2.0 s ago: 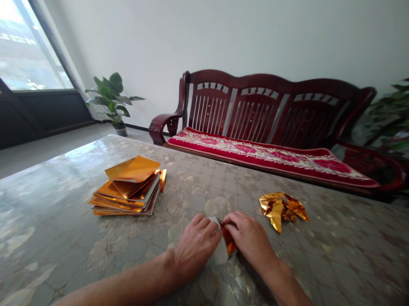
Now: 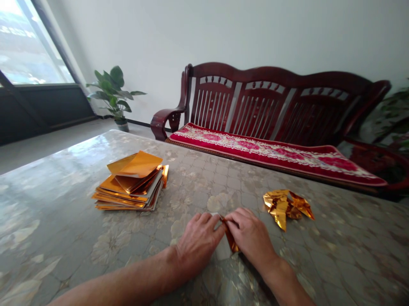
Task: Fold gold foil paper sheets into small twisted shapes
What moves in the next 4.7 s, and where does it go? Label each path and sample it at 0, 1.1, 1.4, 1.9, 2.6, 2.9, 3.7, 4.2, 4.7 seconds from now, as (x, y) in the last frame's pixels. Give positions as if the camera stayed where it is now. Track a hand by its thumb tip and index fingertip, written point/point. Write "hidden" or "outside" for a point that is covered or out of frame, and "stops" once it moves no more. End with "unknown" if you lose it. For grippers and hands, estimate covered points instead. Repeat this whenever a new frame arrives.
left hand: (216, 236)/(224, 231) (214, 236)/(221, 232) (216, 236)/(220, 234) (212, 235)/(223, 226) (216, 234)/(225, 225) (216, 235)/(224, 227) (221, 226)/(230, 224) (222, 227)/(230, 231) (227, 255)/(230, 236)
right hand: (230, 219)/(226, 223) (230, 223)/(227, 230) (229, 223)/(226, 229) (234, 225)/(228, 231) (234, 227)/(231, 232) (246, 232)/(238, 239) (239, 244)/(229, 238) (231, 234)/(230, 238) (233, 231)/(232, 235)

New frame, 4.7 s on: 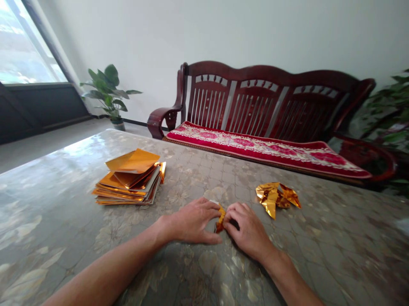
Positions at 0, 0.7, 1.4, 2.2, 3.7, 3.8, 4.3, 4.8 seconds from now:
left hand: (221, 240)/(224, 224) (221, 229)/(222, 218) (221, 226)/(223, 214) (220, 227)/(219, 207) (217, 210)/(223, 212) (216, 209)/(223, 212) (205, 207)/(222, 212) (210, 204)/(226, 201)
right hand: (227, 220)/(226, 223) (226, 221)/(223, 220) (228, 220)/(223, 215) (233, 217)/(228, 221) (226, 229)/(218, 229) (224, 225)/(219, 226) (226, 231)/(220, 234) (227, 230)/(224, 223)

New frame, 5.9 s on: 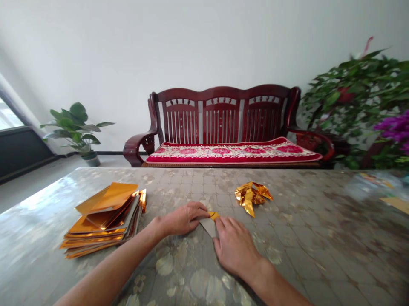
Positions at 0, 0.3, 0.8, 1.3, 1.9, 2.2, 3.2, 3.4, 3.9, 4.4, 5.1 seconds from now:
gold foil paper sheet: (211, 222) (212, 218) (213, 222) (218, 223) (217, 225) (218, 227) (217, 226) (217, 224) (218, 222) (217, 225) (211, 229)
left hand: (197, 221)/(214, 219) (204, 219)/(214, 219) (207, 219)/(206, 223) (207, 220)/(209, 221) (209, 220)/(209, 223) (208, 221)/(208, 224) (216, 232)/(214, 231) (212, 229)/(210, 230) (213, 220)/(209, 225) (211, 223)/(212, 227) (215, 225)/(209, 234)
right hand: (216, 235)/(214, 224) (222, 230)/(216, 226) (221, 226)/(216, 225) (228, 222)/(223, 224) (223, 231)/(228, 233) (225, 234)/(228, 237) (225, 230)/(227, 234) (225, 231)/(226, 234) (227, 220)/(227, 226) (225, 220)/(223, 228) (218, 215)/(214, 220)

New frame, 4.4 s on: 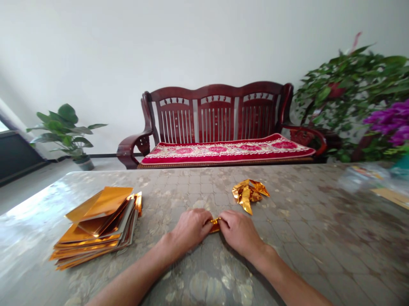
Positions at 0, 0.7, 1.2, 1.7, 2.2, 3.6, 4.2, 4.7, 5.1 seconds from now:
gold foil paper sheet: (215, 225) (209, 229) (210, 232) (209, 230) (207, 230) (210, 229) (209, 231) (211, 233) (214, 233)
left hand: (209, 223)/(210, 227) (213, 225)/(208, 235) (215, 222)/(212, 230) (214, 216)/(209, 225) (212, 215)/(210, 218) (210, 218)/(214, 214) (206, 214)/(209, 217) (209, 213)/(210, 219) (209, 209)/(209, 219)
right hand: (223, 219)/(221, 227) (215, 215)/(212, 220) (215, 216)/(214, 221) (215, 215)/(211, 217) (212, 222)/(209, 209) (217, 215)/(215, 219) (217, 217)/(219, 208) (216, 216)/(214, 220) (217, 218)/(210, 217)

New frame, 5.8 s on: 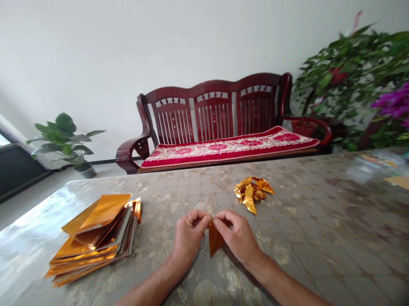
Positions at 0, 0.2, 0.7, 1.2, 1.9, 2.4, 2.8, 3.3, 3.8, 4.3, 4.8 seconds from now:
gold foil paper sheet: (215, 237) (218, 241) (217, 242) (217, 242) (218, 242) (215, 233) (216, 236) (212, 231) (201, 221) (208, 214) (210, 211)
left hand: (209, 217)/(209, 222) (211, 218)/(210, 225) (210, 217)/(209, 226) (209, 216)/(208, 223) (209, 219)/(206, 226) (218, 220)/(211, 220) (220, 222)/(212, 230) (214, 217)/(208, 224) (204, 209)/(200, 217) (212, 224)/(210, 214) (212, 226)/(209, 212)
right hand: (216, 219)/(213, 224) (218, 220)/(216, 226) (215, 222)/(212, 227) (213, 221)/(213, 229) (213, 221)/(213, 229) (215, 216)/(212, 220) (216, 218)/(214, 223) (221, 210)/(217, 214) (210, 232)/(199, 228) (215, 223)/(208, 222) (212, 224)/(211, 225)

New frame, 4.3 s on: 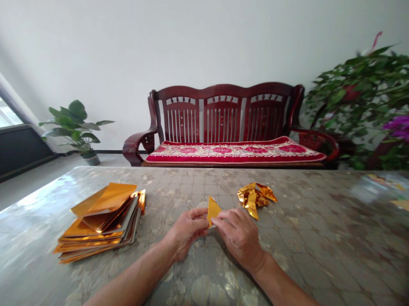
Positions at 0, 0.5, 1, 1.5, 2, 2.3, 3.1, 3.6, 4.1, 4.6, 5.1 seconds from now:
gold foil paper sheet: (213, 212) (214, 211) (223, 208) (226, 210) (226, 213) (227, 211) (227, 212) (216, 205) (217, 212) (220, 212) (220, 218)
left hand: (216, 223)/(215, 213) (216, 224)/(213, 211) (220, 227)/(214, 212) (217, 222)/(212, 211) (215, 222)/(218, 224) (214, 224)/(213, 223) (217, 221)/(209, 218) (208, 216)/(201, 211) (217, 221)/(209, 217) (205, 213)/(205, 205) (206, 217)/(208, 211)
right hand: (219, 222)/(212, 221) (215, 223)/(215, 224) (216, 220)/(225, 201) (219, 218)/(223, 210) (221, 222)/(222, 218) (218, 220)/(223, 213) (217, 222)/(219, 206) (223, 223)/(229, 202) (224, 218)/(219, 217) (233, 215)/(232, 215) (229, 221)/(226, 222)

